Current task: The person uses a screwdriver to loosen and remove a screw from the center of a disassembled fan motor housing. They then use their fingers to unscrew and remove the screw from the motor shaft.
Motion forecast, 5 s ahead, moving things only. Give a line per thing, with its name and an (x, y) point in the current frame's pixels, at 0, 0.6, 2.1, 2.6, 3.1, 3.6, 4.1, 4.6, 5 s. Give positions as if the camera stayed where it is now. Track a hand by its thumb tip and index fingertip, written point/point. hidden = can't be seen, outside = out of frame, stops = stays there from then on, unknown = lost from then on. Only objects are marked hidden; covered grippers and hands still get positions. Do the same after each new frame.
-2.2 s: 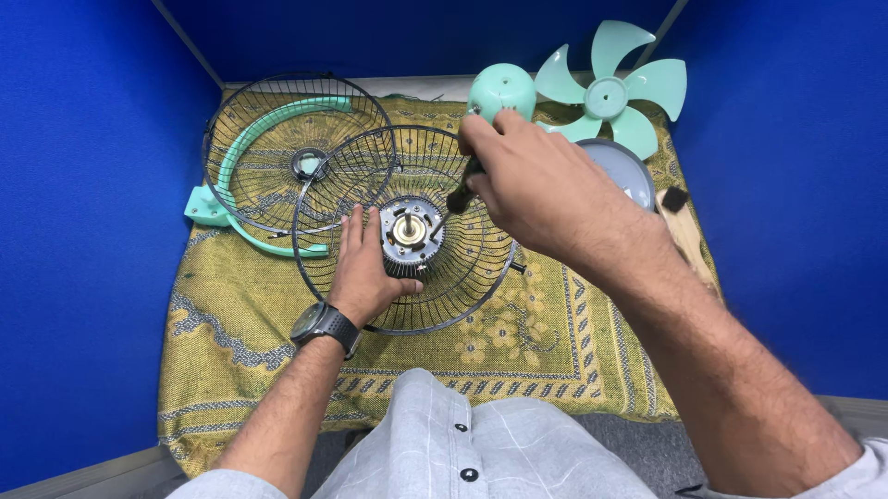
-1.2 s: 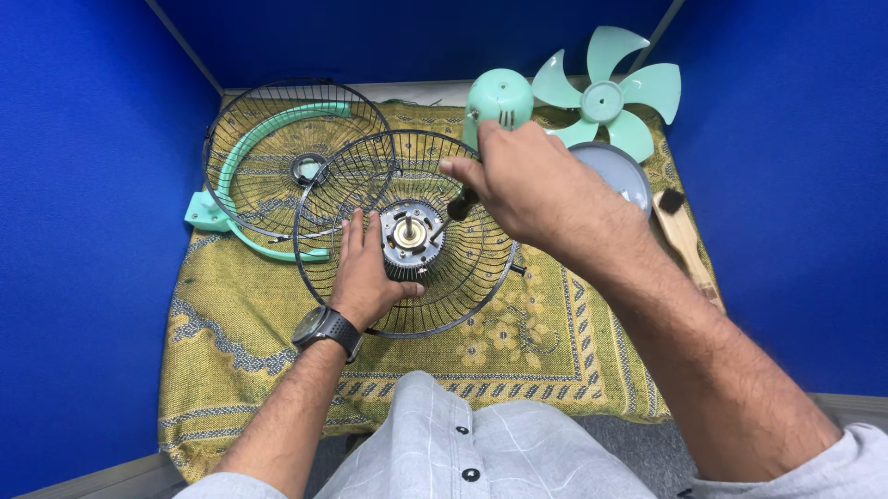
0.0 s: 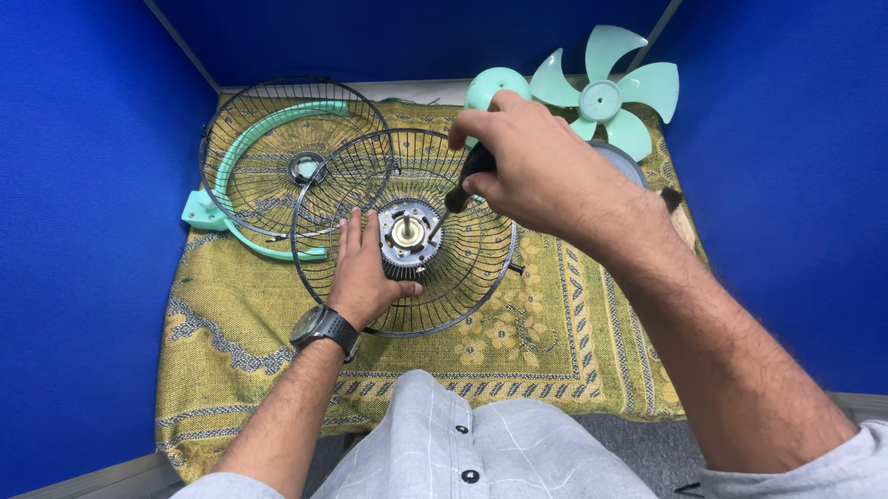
left hand: (421, 295)/(367, 211) (420, 294)/(367, 211) (421, 295)/(366, 212) (421, 295)/(366, 211) (421, 293)/(366, 211) (420, 293)/(366, 212) (418, 277)/(378, 212) (437, 241)/(428, 224) (434, 226)/(427, 224)
right hand: (440, 178)/(444, 136) (458, 156)/(506, 155) (447, 168)/(467, 128) (460, 154)/(502, 171) (457, 154)/(495, 146) (451, 191)/(456, 170) (436, 181)/(451, 131) (435, 156)/(497, 135) (446, 158)/(480, 141)

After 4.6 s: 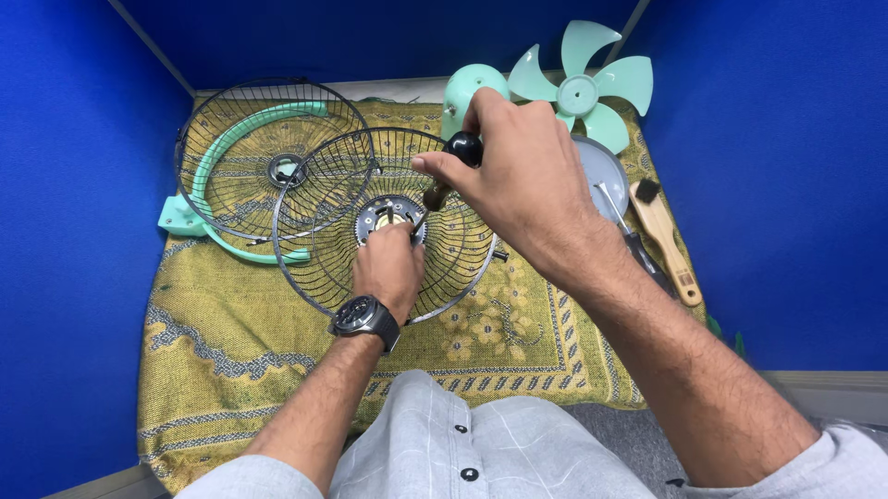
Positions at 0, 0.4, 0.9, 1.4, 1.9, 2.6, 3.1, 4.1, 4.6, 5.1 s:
black-handled screwdriver: (438, 193) (438, 195) (435, 189) (433, 194) (428, 193) (426, 199) (430, 203) (419, 184) stops
left hand: (420, 245)/(411, 228) (417, 231)/(410, 228) (414, 231)/(414, 223) (413, 230)/(403, 233) (415, 233)/(404, 227) (412, 238)/(402, 233) (411, 238)/(399, 231) (403, 233)/(398, 226) stops
right hand: (414, 162)/(475, 139) (425, 164)/(458, 146) (436, 177)/(436, 151) (449, 197)/(439, 183) (403, 163)/(459, 167) (441, 197)/(424, 171) (421, 184)/(446, 125) (411, 145)/(448, 134) (439, 178)/(435, 156) (450, 174)/(401, 152)

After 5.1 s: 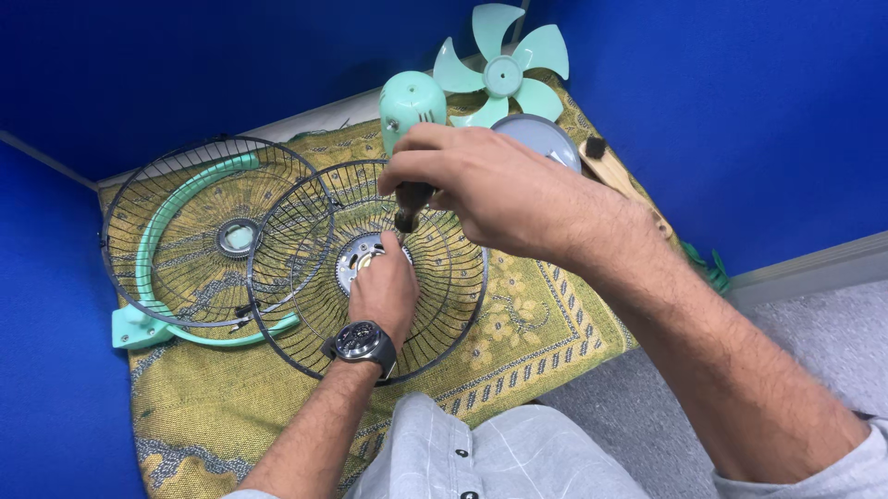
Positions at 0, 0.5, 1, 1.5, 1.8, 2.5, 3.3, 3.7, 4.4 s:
black-handled screwdriver: (408, 215) (413, 207) (417, 208) (414, 214) (414, 222) (411, 222) (401, 231) (392, 239) (433, 225)
left hand: (399, 258)/(389, 252) (405, 253)/(391, 254) (404, 256)/(392, 258) (405, 254)/(392, 255) (407, 257)/(395, 254) (401, 267)/(391, 262) (396, 283)/(386, 263) (404, 284)/(382, 266) (404, 268)/(394, 270)
right hand: (438, 191)/(386, 186) (410, 199)/(407, 163) (393, 189)/(452, 166) (403, 185)/(460, 176) (433, 216)/(403, 191) (394, 206)/(430, 174) (408, 209)/(388, 187) (395, 225)/(375, 224) (418, 240)/(403, 173)

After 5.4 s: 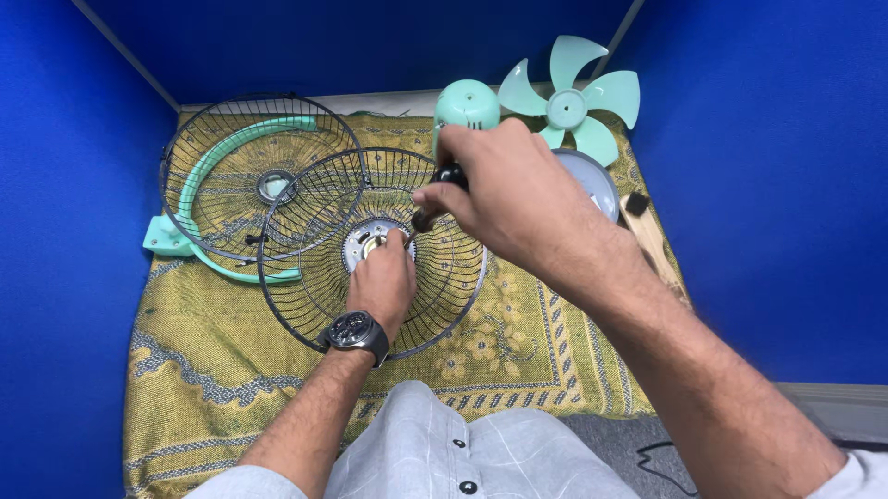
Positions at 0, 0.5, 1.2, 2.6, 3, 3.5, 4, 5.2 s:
black-handled screwdriver: (426, 215) (438, 209) (423, 219) (440, 233) (417, 285) (422, 229) (414, 204) (410, 205)
left hand: (406, 252)/(398, 248) (405, 249)/(398, 247) (408, 249)/(397, 246) (409, 251)/(397, 250) (421, 268)/(406, 250) (410, 257)/(398, 238) (411, 243)/(397, 241) (409, 244)/(394, 241)
right hand: (437, 198)/(460, 182) (440, 175)/(461, 160) (390, 187)/(455, 172) (427, 168)/(463, 173) (387, 285)/(424, 245) (414, 236)/(443, 225) (442, 206)/(405, 186) (410, 204)/(389, 170)

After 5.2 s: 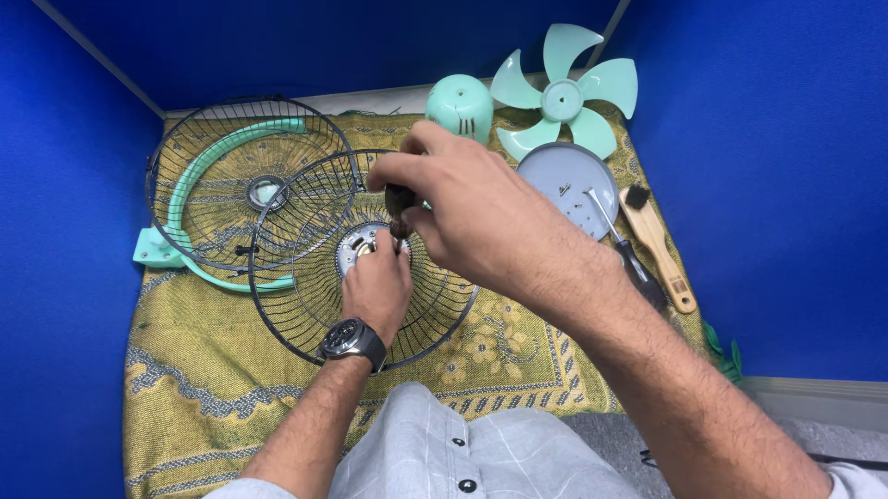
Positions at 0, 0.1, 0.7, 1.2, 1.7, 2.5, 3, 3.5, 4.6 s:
black-handled screwdriver: (401, 218) (405, 209) (405, 223) (429, 212) (420, 217) (439, 225) (397, 214) (416, 210) (417, 214)
left hand: (405, 250)/(390, 247) (404, 251)/(389, 247) (402, 254)/(387, 249) (404, 269)/(389, 249) (403, 268)/(394, 248) (400, 255)/(383, 255) stops
right hand: (401, 216)/(378, 182) (385, 214)/(404, 153) (409, 220)/(387, 196) (423, 191)/(445, 162) (414, 225)/(408, 172) (434, 185)/(478, 176) (386, 230)/(400, 180) (406, 211)/(432, 193) (401, 221)/(432, 194)

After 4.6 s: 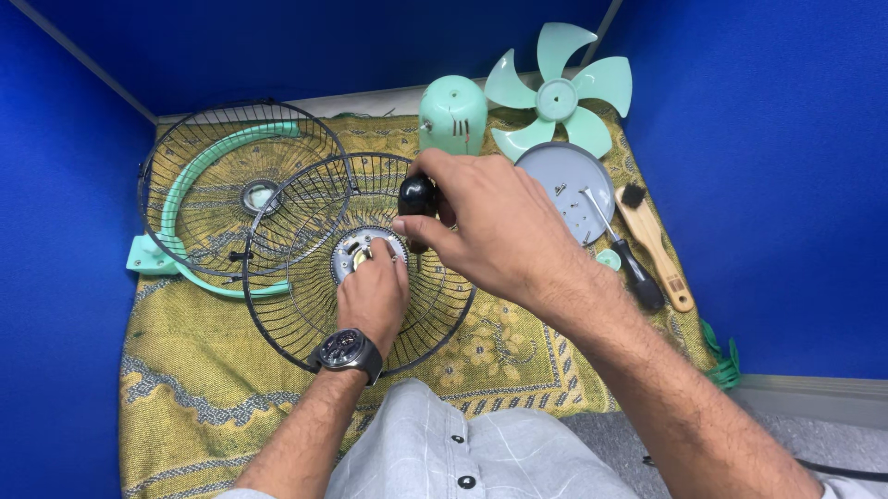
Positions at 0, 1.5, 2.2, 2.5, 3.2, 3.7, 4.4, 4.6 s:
black-handled screwdriver: (418, 215) (413, 213) (413, 219) (420, 214) (412, 218) (413, 215) (399, 218) (388, 218)
left hand: (400, 259)/(383, 255) (398, 263)/(386, 257) (405, 259)/(390, 255) (406, 257)/(390, 251) (402, 258)/(386, 251) (400, 256)/(387, 255) (412, 240)/(397, 208) (403, 237)/(399, 226)
right hand: (401, 222)/(432, 194) (405, 206)/(426, 174) (413, 236)/(414, 195) (400, 222)/(431, 185) (404, 226)/(413, 188) (387, 213)/(436, 193) (399, 214)/(392, 193) (377, 218)/(376, 171)

